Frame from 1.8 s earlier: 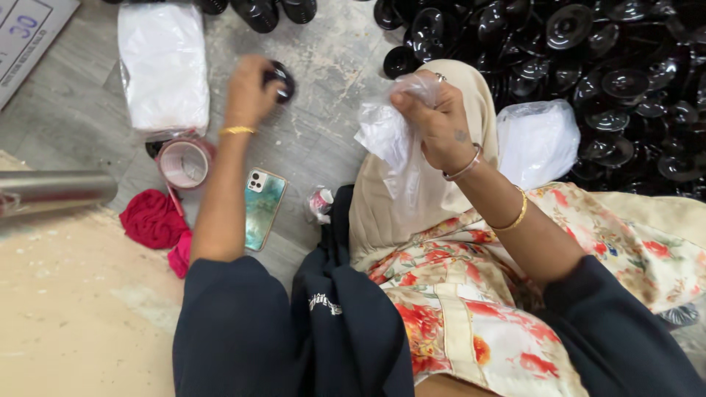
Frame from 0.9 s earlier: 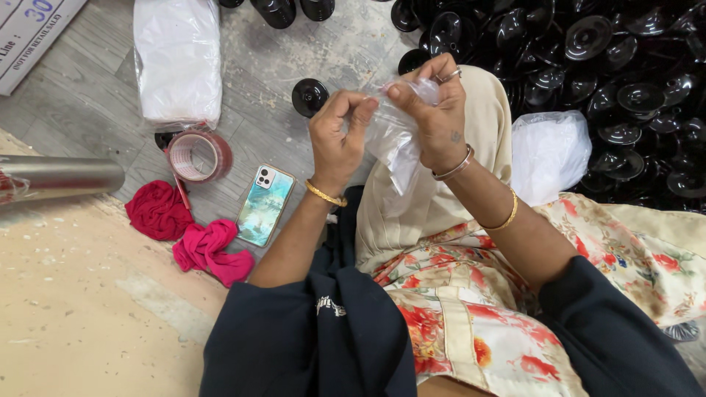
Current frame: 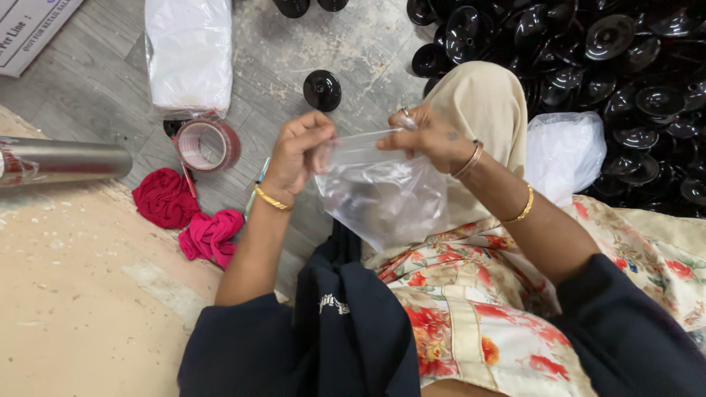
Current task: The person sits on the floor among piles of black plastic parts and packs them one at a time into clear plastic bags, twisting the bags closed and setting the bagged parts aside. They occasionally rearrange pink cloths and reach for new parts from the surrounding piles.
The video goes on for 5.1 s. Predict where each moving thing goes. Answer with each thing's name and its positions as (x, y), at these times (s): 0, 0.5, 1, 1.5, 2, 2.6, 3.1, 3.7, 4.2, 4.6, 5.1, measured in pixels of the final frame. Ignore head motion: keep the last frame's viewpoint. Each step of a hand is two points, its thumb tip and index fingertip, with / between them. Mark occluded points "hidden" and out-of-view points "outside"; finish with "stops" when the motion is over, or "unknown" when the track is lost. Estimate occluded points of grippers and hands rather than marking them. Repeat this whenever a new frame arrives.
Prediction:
stack of black plastic parts: (322, 90) (322, 90) (327, 98) (404, 127) (500, 150) (557, 246) (583, 225) (612, 186) (594, 188) (563, 189) (528, 179)
clear plastic bag: (375, 187) (333, 118) (331, 111) (396, 111) (442, 110) (474, 185) (482, 161) (502, 138) (493, 144) (477, 148) (458, 146)
bunch of clear plastic bags: (419, 198) (373, 152) (367, 151) (451, 106) (602, 109) (525, 225) (524, 219) (538, 226) (501, 180) (497, 199) (488, 194)
left hand: (324, 128)/(325, 131) (298, 76)/(296, 74) (295, 79)/(310, 84) (362, 121)/(360, 120) (402, 129)/(416, 116) (472, 163)/(499, 161) (481, 140)/(498, 134) (474, 155)/(497, 143) (475, 158)/(495, 147) (468, 143)/(474, 140) (458, 131)/(451, 127)
right hand: (384, 140)/(417, 138) (338, 68)/(347, 68) (332, 71)/(346, 84) (428, 82)/(428, 91) (509, 117)/(495, 110) (511, 133)/(502, 149) (506, 144)/(495, 157) (497, 164)/(504, 154) (508, 153)/(510, 119) (486, 156)/(493, 133) (469, 145)/(479, 121)

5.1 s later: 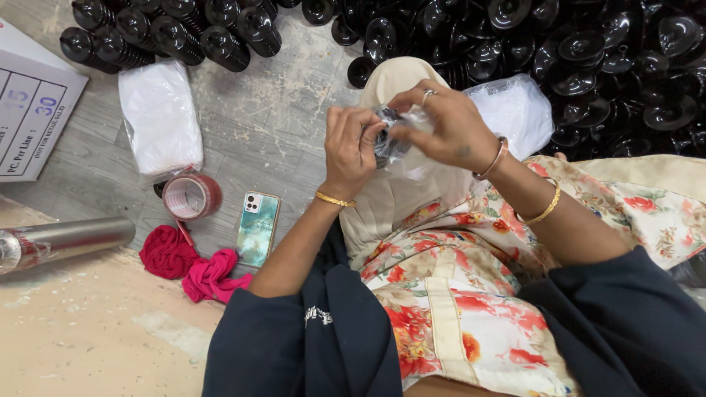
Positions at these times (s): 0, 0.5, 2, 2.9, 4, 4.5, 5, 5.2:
stack of black plastic parts: (385, 137) (385, 133) (393, 170) (393, 116) (250, 109) hidden hidden hidden
clear plastic bag: (387, 135) (388, 130) (399, 162) (397, 119) (236, 105) hidden hidden hidden
bunch of clear plastic bags: (428, 171) (472, 110) (434, 187) (469, 115) (450, 141) (455, 138) (420, 135) (399, 131)
left hand: (383, 122)/(375, 120) (377, 133)/(374, 129) (392, 141)/(392, 134) (396, 141)/(393, 134) (198, 112)/(195, 115) outside (203, 31)/(190, 11) (239, 48)/(217, 18)
right hand: (397, 131)/(397, 108) (393, 133)/(393, 121) (405, 134)/(405, 134) (405, 130)/(420, 101) (451, 102)/(447, 88) (455, 96)/(469, 93) (426, 102)/(432, 93) (404, 97)/(407, 90)

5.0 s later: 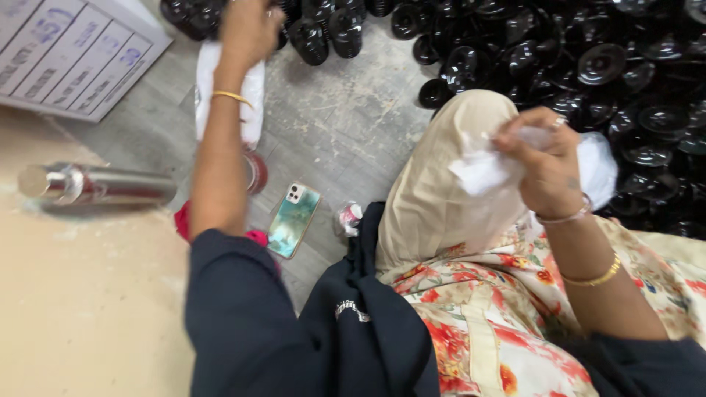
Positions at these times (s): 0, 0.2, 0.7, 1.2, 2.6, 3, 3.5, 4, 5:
stack of black plastic parts: (309, 41) (314, 44) (357, 117) (352, 115) (347, 122) (398, 152) (441, 141) (454, 167) (496, 140)
clear plastic bag: hidden hidden (433, 141) (411, 147) (355, 145) (397, 139) (440, 134) (454, 159) (486, 140)
bunch of clear plastic bags: (488, 171) (469, 162) (437, 148) (419, 179) (377, 178) (431, 165) (656, 142) (615, 169) (520, 237)
left hand: (295, 23)/(289, 2) (320, 45)/(309, 13) (379, 122)/(371, 100) (393, 130)/(393, 130) (324, 110)/(337, 107) (366, 127)/(373, 128) (408, 148)/(413, 119) (413, 163)/(426, 157) (460, 140)/(469, 135)
right hand: (502, 141)/(512, 134) (484, 132)/(489, 125) (440, 113)/(448, 112) (429, 107)/(424, 121) (357, 101)/(364, 109) (396, 92)/(399, 107) (492, 140)/(476, 129) (509, 129)/(510, 140) (477, 155)/(475, 162)

